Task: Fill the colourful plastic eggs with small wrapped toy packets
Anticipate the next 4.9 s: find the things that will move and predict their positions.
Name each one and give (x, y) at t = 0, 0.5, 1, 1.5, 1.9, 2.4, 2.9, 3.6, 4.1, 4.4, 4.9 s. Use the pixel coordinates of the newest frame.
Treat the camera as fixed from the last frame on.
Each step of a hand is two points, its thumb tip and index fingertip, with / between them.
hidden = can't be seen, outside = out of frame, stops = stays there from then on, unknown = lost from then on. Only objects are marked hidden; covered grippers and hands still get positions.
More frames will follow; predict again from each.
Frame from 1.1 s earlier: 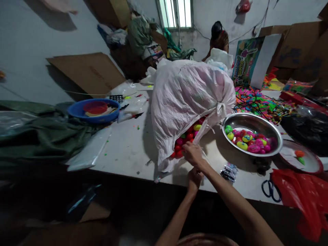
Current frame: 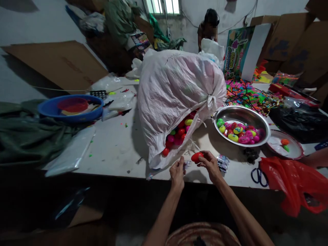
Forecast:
red plastic egg: (197, 157) (194, 160) (196, 158) (197, 157) (196, 157) (199, 164) (218, 150) (240, 134) stops
red plastic egg: (166, 152) (166, 152) (166, 152) (166, 152) (166, 152) (166, 152) (166, 152) (166, 152) (166, 152) (170, 154) (181, 160)
small printed wrappers: (186, 163) (186, 163) (192, 169) (191, 168) (191, 169) (191, 175) (188, 172) (184, 167) (168, 165) (160, 170) (172, 165)
left hand: (183, 157)/(184, 165) (187, 157)/(189, 161) (196, 158)/(195, 160) (196, 157)/(194, 162) (197, 158)/(195, 162) (196, 162)/(193, 168) (191, 161)/(194, 165) (180, 157)/(183, 162) (171, 167)/(171, 171) (157, 168)/(160, 172) (168, 162)/(172, 169)
right hand: (200, 157)/(200, 154) (196, 162)/(197, 158) (197, 165)/(201, 157) (197, 164)/(200, 155) (198, 165)/(199, 155) (200, 173)/(196, 149) unknown

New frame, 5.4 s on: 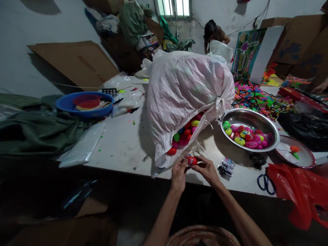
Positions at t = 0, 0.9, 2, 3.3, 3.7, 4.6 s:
red plastic egg: (192, 161) (201, 160) hidden hidden hidden hidden
red plastic egg: (172, 151) (172, 151) (172, 151) (203, 155) (205, 155) (204, 161)
bunch of printed wrappers: hidden hidden (216, 168) (191, 167) (192, 167) (195, 168)
left hand: (188, 160)/(189, 156) (202, 164)/(204, 160) (216, 162)/(215, 163) (197, 160)/(194, 160) unknown
right hand: (193, 166)/(193, 158) (202, 169)/(199, 153) (208, 142)/(207, 136) (207, 154)/(206, 153) (209, 156)/(207, 153) (207, 166)/(207, 160)

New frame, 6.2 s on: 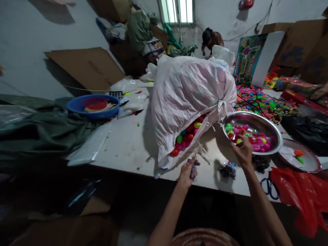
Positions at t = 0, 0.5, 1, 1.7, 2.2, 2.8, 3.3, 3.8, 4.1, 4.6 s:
green plastic egg: (179, 139) (183, 148) (188, 159) (198, 166) (202, 165) (208, 160) (208, 162) stops
bunch of printed wrappers: (193, 169) (175, 166) (177, 165) (189, 167) (190, 168) (192, 167) (195, 169) (197, 170) (198, 172) (201, 173)
left hand: (195, 157)/(196, 162) (178, 157)/(176, 161) (182, 157)/(179, 159) (195, 158)/(192, 159) (196, 161)/(192, 165) (196, 160)/(194, 166) (197, 159)/(196, 167) (200, 160)/(198, 167) (201, 160)/(200, 164) (205, 162)/(203, 164)
right hand: (230, 143)/(234, 136) (178, 140)/(177, 139) (188, 158)/(189, 155) (198, 167)/(197, 165) (203, 165)/(200, 161) (209, 160)/(208, 157) (207, 163)/(208, 156) (209, 165)/(209, 159) (207, 169)/(209, 164) (206, 169)/(210, 163)

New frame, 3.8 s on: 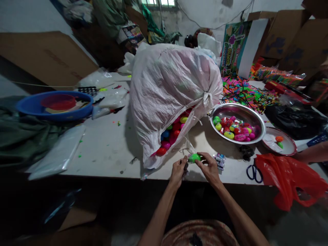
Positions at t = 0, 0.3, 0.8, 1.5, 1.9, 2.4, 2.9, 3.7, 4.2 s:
green plastic egg: (194, 159) (193, 160) (193, 158) (193, 159) (193, 156) (196, 160) (215, 144) (239, 121) (239, 121)
red plastic egg: (161, 151) (161, 151) (161, 151) (161, 151) (161, 151) (161, 151) (161, 151) (171, 155) (180, 160)
bunch of printed wrappers: (185, 167) (186, 169) (189, 170) (189, 172) (188, 170) (190, 175) (177, 170) (157, 172) (167, 169)
left hand: (187, 156)/(186, 164) (189, 157)/(188, 161) (192, 158)/(192, 160) (193, 159)/(191, 161) (192, 159)/(190, 161) (195, 162)/(191, 166) (181, 164)/(180, 162) (164, 168)/(162, 166) (172, 162)/(168, 166)
right hand: (197, 161)/(197, 155) (195, 165)/(197, 159) (194, 165)/(198, 159) (195, 165)/(199, 157) (195, 163)/(198, 159) (196, 170)/(196, 149) (220, 126)/(225, 117) (169, 159)/(172, 154) (181, 165)/(182, 160)

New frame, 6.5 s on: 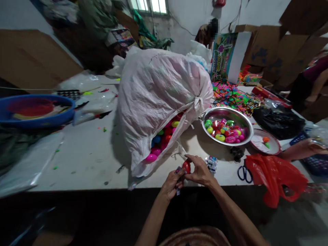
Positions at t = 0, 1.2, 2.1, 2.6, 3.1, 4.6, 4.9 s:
pink plastic egg: (151, 158) (154, 159) (180, 163) (176, 169) (179, 166) hidden hidden
pink plastic egg: (156, 151) (156, 151) (156, 151) (156, 151) (156, 151) hidden (163, 168)
bunch of printed wrappers: (179, 178) (143, 183) (161, 172) (164, 172) (171, 170) (138, 179) (150, 175)
left hand: (185, 168)/(183, 174) (151, 176)/(149, 176) (166, 167)/(165, 174) (170, 167)/(170, 173) (179, 167)/(176, 170) (148, 175)/(145, 174) (162, 174)/(158, 172)
right hand: (185, 177)/(184, 156) (157, 162)/(159, 156) (184, 164)/(185, 160) (179, 172)/(181, 166) (182, 173)/(185, 167) (156, 156)/(153, 153) (164, 167)/(165, 164)

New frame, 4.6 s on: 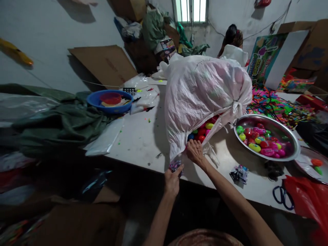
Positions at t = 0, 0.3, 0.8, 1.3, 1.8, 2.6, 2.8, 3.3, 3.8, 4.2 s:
pink plastic egg: hidden (198, 162) (213, 162) (209, 165) (211, 164) hidden hidden hidden hidden hidden
red plastic egg: hidden hidden hidden hidden hidden hidden hidden (198, 161) (213, 160) (211, 165)
bunch of printed wrappers: (176, 166) (185, 166) (193, 167) (196, 168) (203, 168) (189, 166) (182, 167) (186, 165) (195, 167) (198, 168)
left hand: (185, 166)/(181, 164) (195, 167)/(191, 165) (200, 164)/(197, 169) (203, 164)/(202, 170) (212, 166)/(208, 170) (194, 163)/(192, 163) (189, 163)/(186, 164) (195, 163)/(192, 161) (202, 163)/(198, 166) (203, 161)/(202, 169)
right hand: (190, 150)/(187, 147) (200, 162)/(200, 159) (215, 165)/(214, 161) (211, 169)/(211, 162) (213, 170)/(216, 160) (213, 137)/(211, 135) (198, 140)/(194, 136) (202, 159)/(202, 157) (216, 161)/(216, 159) (213, 168)/(214, 164)

